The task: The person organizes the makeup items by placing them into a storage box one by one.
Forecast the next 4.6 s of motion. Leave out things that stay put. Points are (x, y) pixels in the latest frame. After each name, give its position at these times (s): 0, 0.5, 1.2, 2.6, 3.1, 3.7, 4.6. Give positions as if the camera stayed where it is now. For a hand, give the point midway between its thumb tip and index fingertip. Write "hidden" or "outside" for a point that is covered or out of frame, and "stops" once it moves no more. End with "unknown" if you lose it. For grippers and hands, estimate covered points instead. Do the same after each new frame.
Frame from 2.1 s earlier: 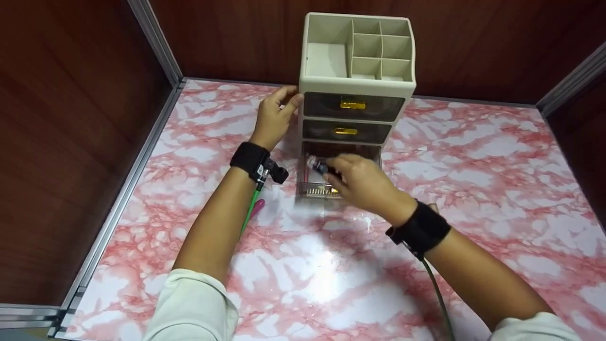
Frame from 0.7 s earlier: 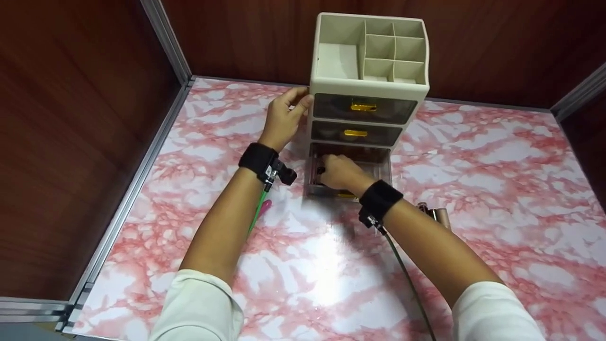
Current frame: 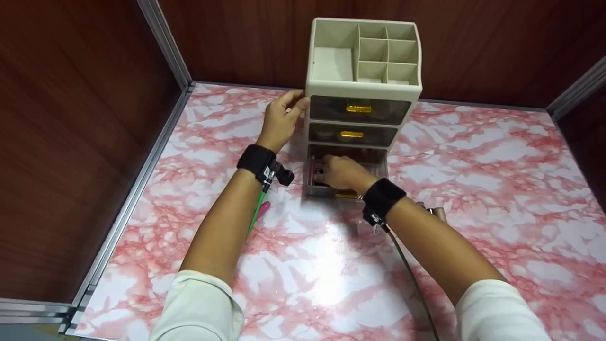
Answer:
beige lipstick tube: (440, 214) hidden hidden (441, 208) (405, 183) (357, 169) (332, 171)
right hand: (324, 169) (346, 165) (400, 173) (444, 203) (402, 175) (360, 158) (337, 165)

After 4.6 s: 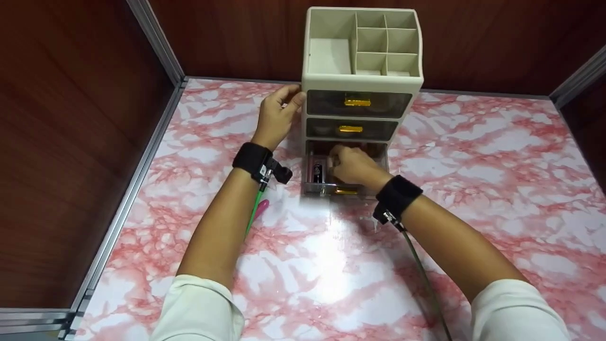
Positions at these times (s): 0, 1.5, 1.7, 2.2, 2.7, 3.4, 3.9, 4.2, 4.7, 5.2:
slim black lipstick with metallic band: (426, 223) (426, 223) (426, 223) (426, 223) (420, 221) (420, 219) (402, 178) (384, 168) (354, 165) (342, 168)
right hand: (336, 161) (349, 160) (369, 163) (415, 186) (422, 200) (421, 204) (402, 160) (382, 151) (358, 147) (344, 160)

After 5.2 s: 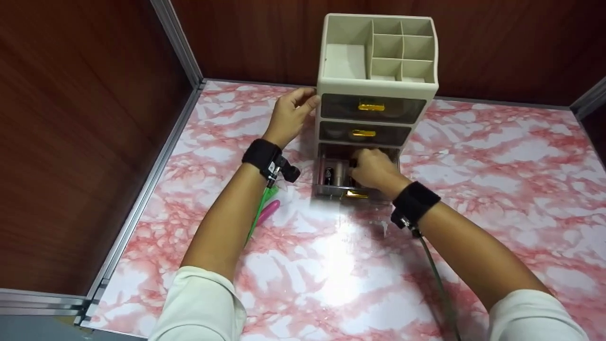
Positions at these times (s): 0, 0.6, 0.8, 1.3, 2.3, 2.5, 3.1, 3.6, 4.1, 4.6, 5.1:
thick black lipstick with clear tip: (417, 219) (417, 219) (417, 219) (417, 219) (417, 219) (417, 219) (417, 219) (416, 218) (424, 188) (398, 170) (377, 167)
right hand: (356, 164) (351, 166) (351, 165) (349, 168) (381, 164) (387, 168) (420, 189) (418, 206) (422, 175) (399, 156) (381, 156)

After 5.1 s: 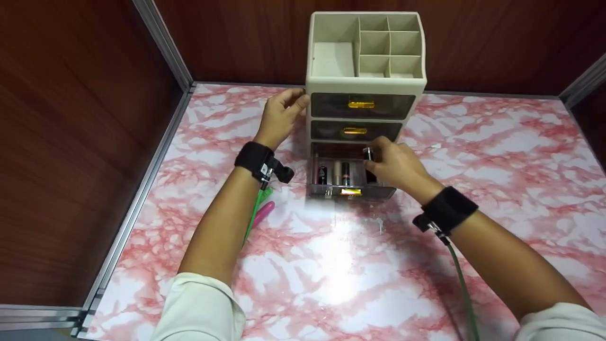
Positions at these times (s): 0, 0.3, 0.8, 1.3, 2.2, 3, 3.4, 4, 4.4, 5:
thick black lipstick with clear tip: (369, 165) (362, 166) (352, 170) stops
left hand: (314, 93) (314, 94) (313, 93) (313, 93) (314, 94) (312, 94) (313, 94) (314, 93) (311, 94) (277, 181)
right hand: (373, 153) (365, 154) (359, 167) (352, 168) (355, 169) (370, 152) (393, 140) (406, 124) (403, 126) (401, 127)

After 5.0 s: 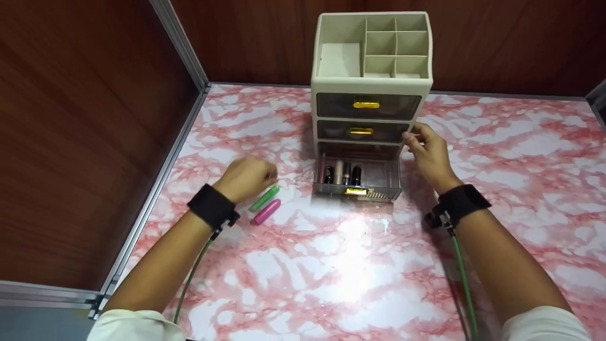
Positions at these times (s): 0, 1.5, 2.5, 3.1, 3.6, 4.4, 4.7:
pink lip balm tube: (266, 211) (298, 189) (345, 167) (362, 164) (371, 165) (369, 173) (366, 176)
left hand: (282, 179) (310, 181) (360, 155) (379, 153) (384, 152) (382, 165) (376, 169)

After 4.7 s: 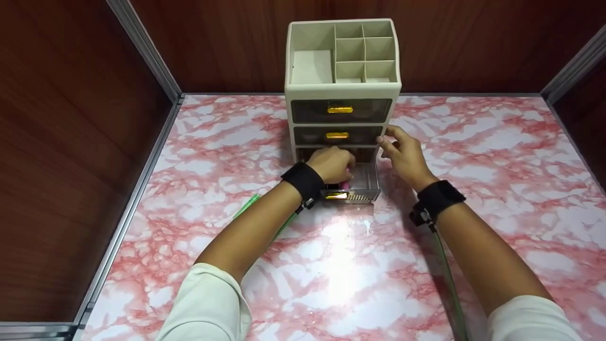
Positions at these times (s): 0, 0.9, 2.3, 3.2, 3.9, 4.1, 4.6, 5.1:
left hand: (355, 171) (354, 173) (350, 172) (317, 176) (281, 183) (270, 185) (257, 194) (259, 202)

